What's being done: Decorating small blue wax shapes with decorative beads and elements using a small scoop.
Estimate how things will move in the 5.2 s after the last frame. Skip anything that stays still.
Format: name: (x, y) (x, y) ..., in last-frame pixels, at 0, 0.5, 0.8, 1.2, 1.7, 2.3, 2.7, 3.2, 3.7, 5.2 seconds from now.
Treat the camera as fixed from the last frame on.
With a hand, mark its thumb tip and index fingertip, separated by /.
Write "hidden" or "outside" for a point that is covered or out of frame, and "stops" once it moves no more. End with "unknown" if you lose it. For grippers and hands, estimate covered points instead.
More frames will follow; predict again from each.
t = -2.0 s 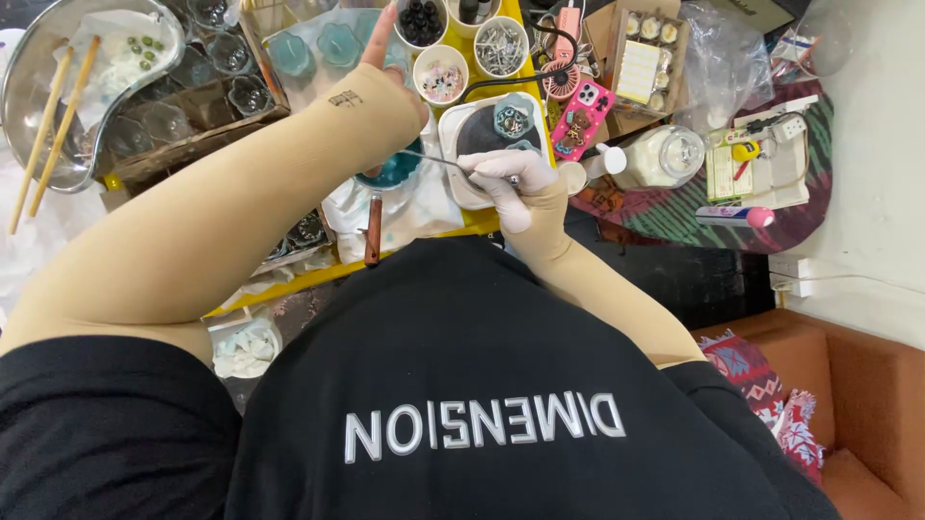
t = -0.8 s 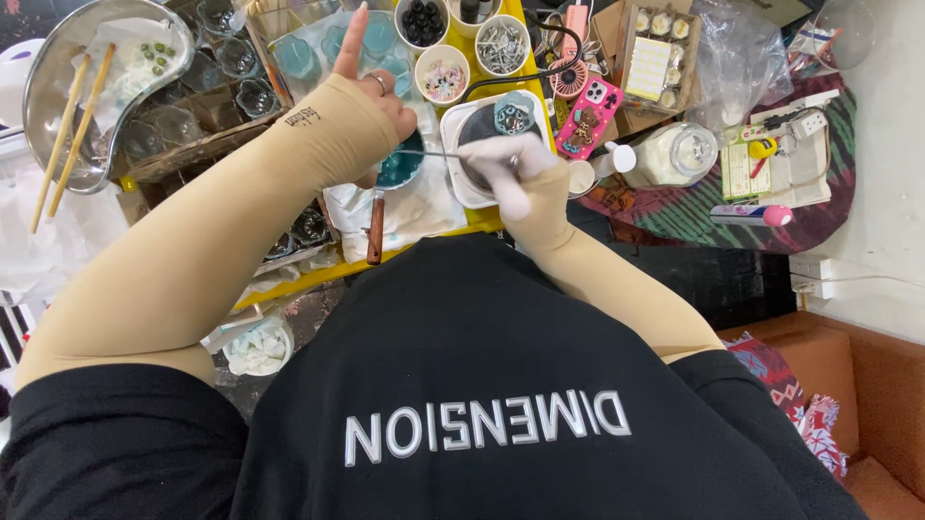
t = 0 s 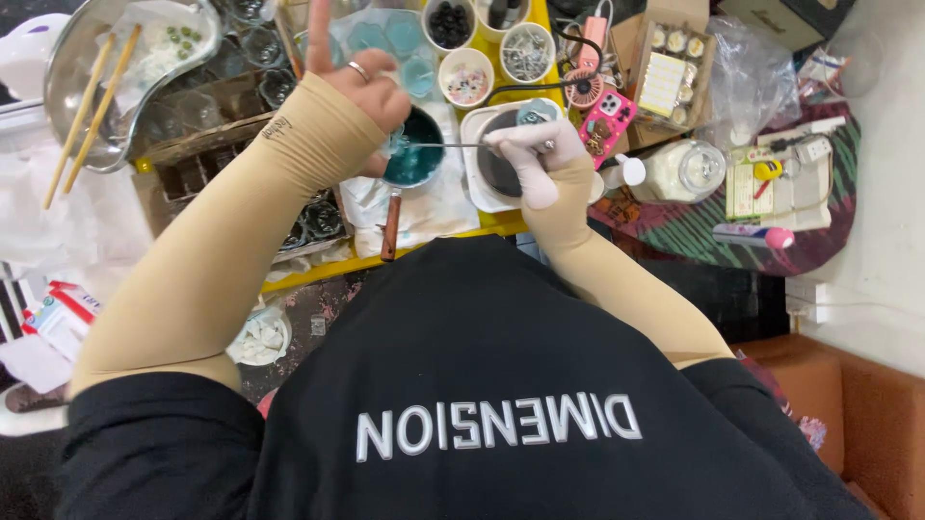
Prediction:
thin metal scoop: (460, 146) (435, 181) (427, 189) (437, 185) (562, 158) (701, 164) (698, 167) (697, 169) (684, 170) (685, 164)
clear flower-shaped glass cup: (387, 144) (184, 197) (206, 181) (224, 184) (250, 176) stops
clear flower-shaped glass cup: hidden hidden hidden hidden (542, 179) (605, 170) (601, 165) (597, 175) (587, 167) (605, 166)
left hand: (371, 161)/(378, 106) (203, 213)/(155, 194) (224, 197)/(172, 178) (242, 198)/(192, 176) (394, 203)/(373, 171) (571, 204)/(594, 149) (563, 196)/(582, 152) (553, 199)/(578, 157) (551, 161)/(573, 159) (594, 192)/(560, 162)
right hand: (508, 145)/(516, 143) (469, 181)/(473, 177) (461, 190)/(466, 186) (466, 195)/(469, 191) (624, 170)/(639, 169) (743, 164)/(766, 159) (735, 169)/(757, 167) (732, 169)/(756, 167) (723, 168)/(740, 168) (717, 167)/(730, 163)

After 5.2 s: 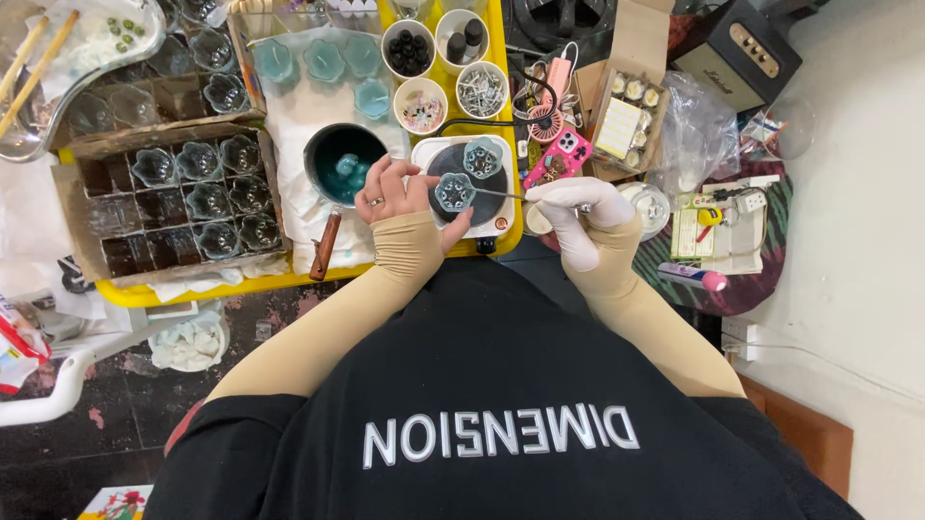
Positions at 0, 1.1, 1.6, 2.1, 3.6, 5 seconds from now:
thin metal scoop: (520, 198) (481, 192) (303, 193) (245, 178) (239, 196) (288, 196)
clear flower-shaped glass cup: (454, 192) (407, 229) (274, 257) (181, 238) (204, 241) (237, 248)
left hand: (468, 215)/(435, 183) (416, 258)/(409, 204) (312, 276)/(311, 225) (251, 267)/(239, 207) (251, 263)/(285, 213) (276, 272)/(303, 223)
right hand: (548, 204)/(555, 202) (539, 164)/(561, 153) (327, 144)/(341, 133) (285, 138)/(302, 127) (282, 152)/(316, 131) (316, 158)/(348, 144)

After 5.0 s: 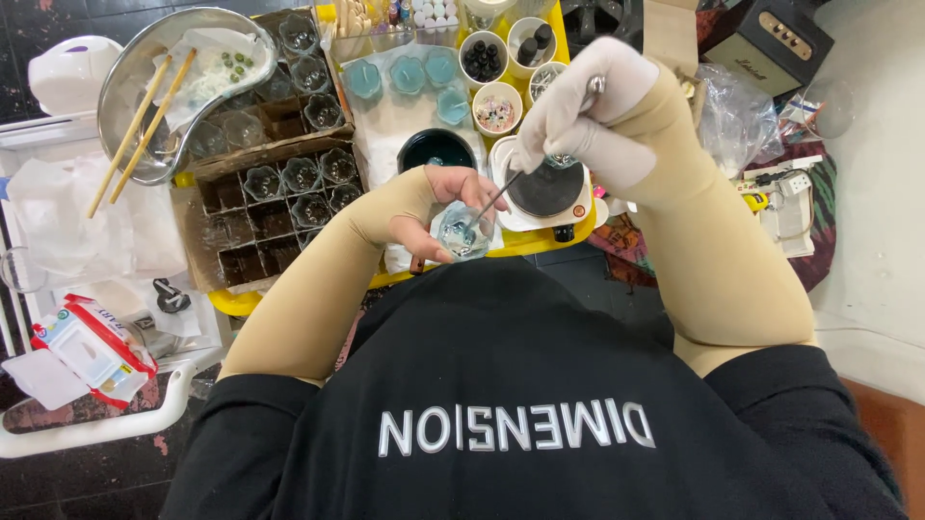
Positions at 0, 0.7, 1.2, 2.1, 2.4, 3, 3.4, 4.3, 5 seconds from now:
thin metal scoop: (512, 181) (504, 174) (504, 184) (515, 176) (517, 177) (518, 246) (517, 256) (520, 269) (535, 267)
clear flower-shaped glass cup: (461, 233) (467, 243) (463, 240) (458, 233) (459, 228) (471, 194) (466, 203) (451, 207) (460, 193)
left hand: (448, 263)/(470, 216) (443, 268)/(485, 245) (439, 265)/(462, 224) (441, 267)/(465, 220) (446, 260)/(471, 210) (470, 230)/(456, 174) (482, 230)/(452, 191) (469, 228)/(428, 196) (482, 215)/(433, 189)
right hand: (550, 141)/(574, 127) (553, 123)/(574, 97) (536, 140)/(567, 128) (567, 134)/(595, 127) (560, 143)/(593, 148) (585, 315)/(582, 301) (574, 338)/(583, 328) (583, 352)/(590, 338) (575, 330)/(586, 317)

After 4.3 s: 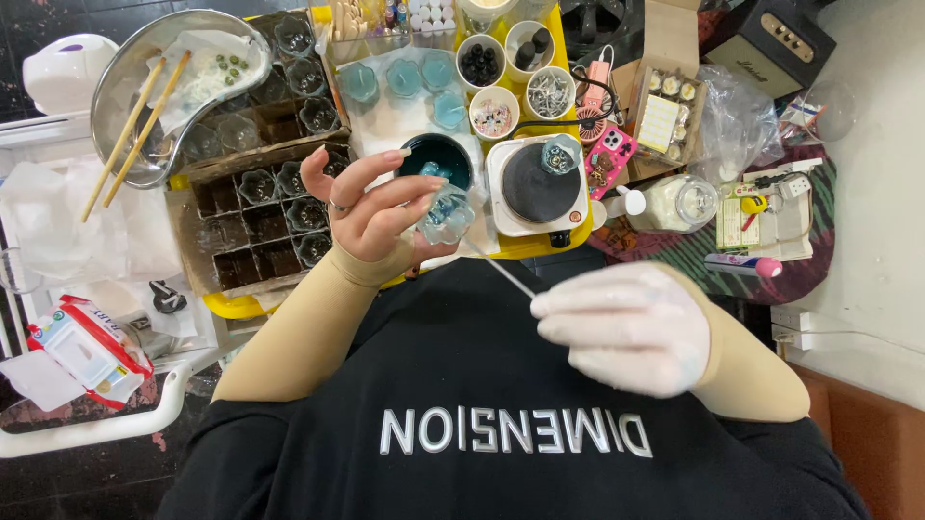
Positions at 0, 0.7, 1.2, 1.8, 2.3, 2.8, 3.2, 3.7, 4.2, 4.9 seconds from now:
thin metal scoop: (513, 279) (529, 277) (525, 244) (540, 260) (556, 239) (564, 241) (549, 235) (555, 247) (543, 252) (491, 187)
clear flower-shaped glass cup: (445, 215) (455, 201) (456, 208) (461, 208) (458, 205) (458, 205) (455, 204) (461, 206) (459, 206) (415, 179)
left hand: (464, 235)/(422, 204) (476, 223)/(427, 198) (479, 225)/(432, 201) (481, 221)/(436, 201) (478, 215)/(437, 203) (482, 214)/(435, 201) (476, 210)/(437, 201) (480, 211)/(443, 198) (479, 211)/(441, 201) (399, 201)/(395, 147)
right hand: (576, 363)/(582, 349) (568, 340)/(579, 329) (580, 302)/(580, 294) (604, 295)/(602, 302) (614, 259)/(615, 271) (620, 264)/(620, 267) (614, 261)/(617, 273) (609, 282)/(619, 285) (611, 286)/(617, 293) (528, 191)/(539, 186)

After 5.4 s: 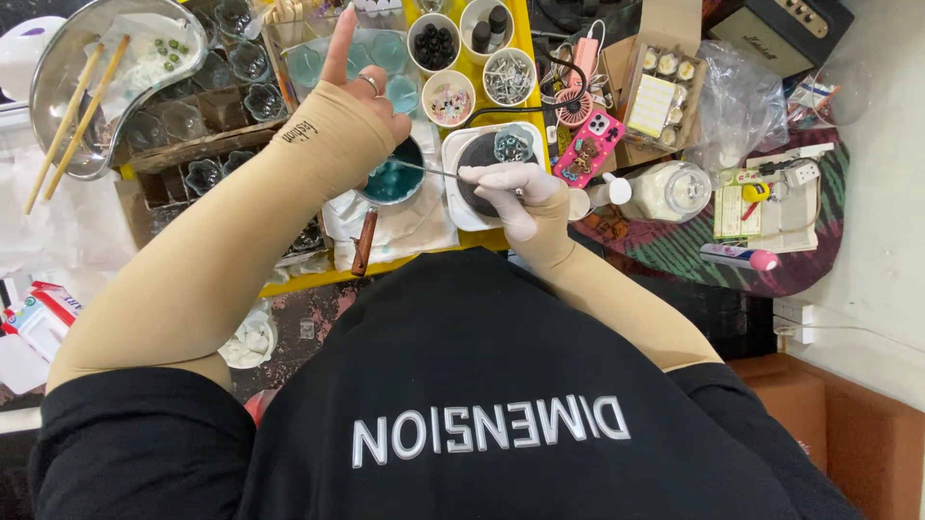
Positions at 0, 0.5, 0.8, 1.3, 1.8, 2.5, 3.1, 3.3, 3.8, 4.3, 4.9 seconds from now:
thin metal scoop: (442, 173) (432, 180) (441, 172) (440, 166) (428, 182) (418, 184) (620, 162) (668, 167) (656, 172) (645, 172) (595, 174)
clear flower-shaped glass cup: hidden hidden hidden (369, 144) (205, 107) (242, 100) stops
clear flower-shaped glass cup: (513, 144) (513, 144) (513, 144) (513, 144) (513, 144) (513, 144) (513, 144) (513, 144) (517, 143) (462, 158) (380, 213)
left hand: (345, 162)/(373, 134) (343, 176)/(370, 139) (345, 177)/(375, 135) (378, 186)/(363, 127) (244, 121)/(190, 100) (268, 140)/(219, 113) (450, 195)/(442, 152) (517, 184)/(485, 127) (517, 174)/(495, 131) (463, 194)/(445, 150) (392, 240)/(368, 206)
right hand: (483, 188)/(488, 184) (474, 201)/(475, 202) (478, 184)/(479, 183) (481, 178)/(484, 175) (466, 197)/(467, 197) (453, 217)/(452, 213) (691, 175)/(707, 184) (738, 181)/(749, 193) (707, 179)/(725, 183) (702, 175)/(716, 183) (655, 174)/(672, 178)

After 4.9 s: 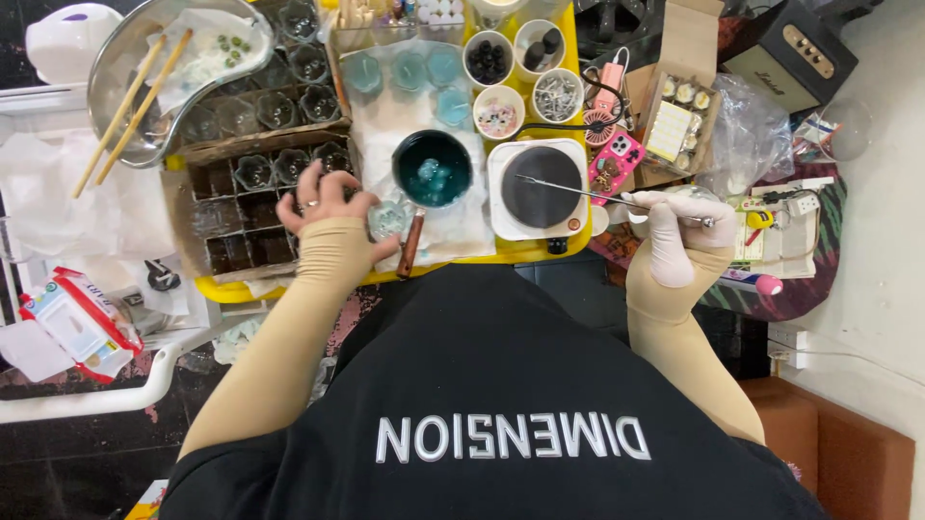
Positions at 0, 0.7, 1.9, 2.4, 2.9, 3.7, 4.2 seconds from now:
thin metal scoop: (600, 196) (587, 211) (600, 218) (620, 236) stops
flower cup of blue wax: (452, 107) (463, 105) (494, 101) (581, 159) (596, 154) stops
left hand: (397, 246)/(375, 211) (463, 140)/(454, 105) (479, 136)/(466, 62) (534, 177)/(573, 134) (420, 85)/(424, 38) (433, 89)/(422, 48) (438, 100)/(461, 33)
right hand: (657, 201)/(674, 205) (640, 226)/(652, 232) (648, 232)/(667, 234) (662, 249)/(681, 252) (660, 249)/(678, 252) (656, 250)/(675, 251) (653, 251)/(673, 252)

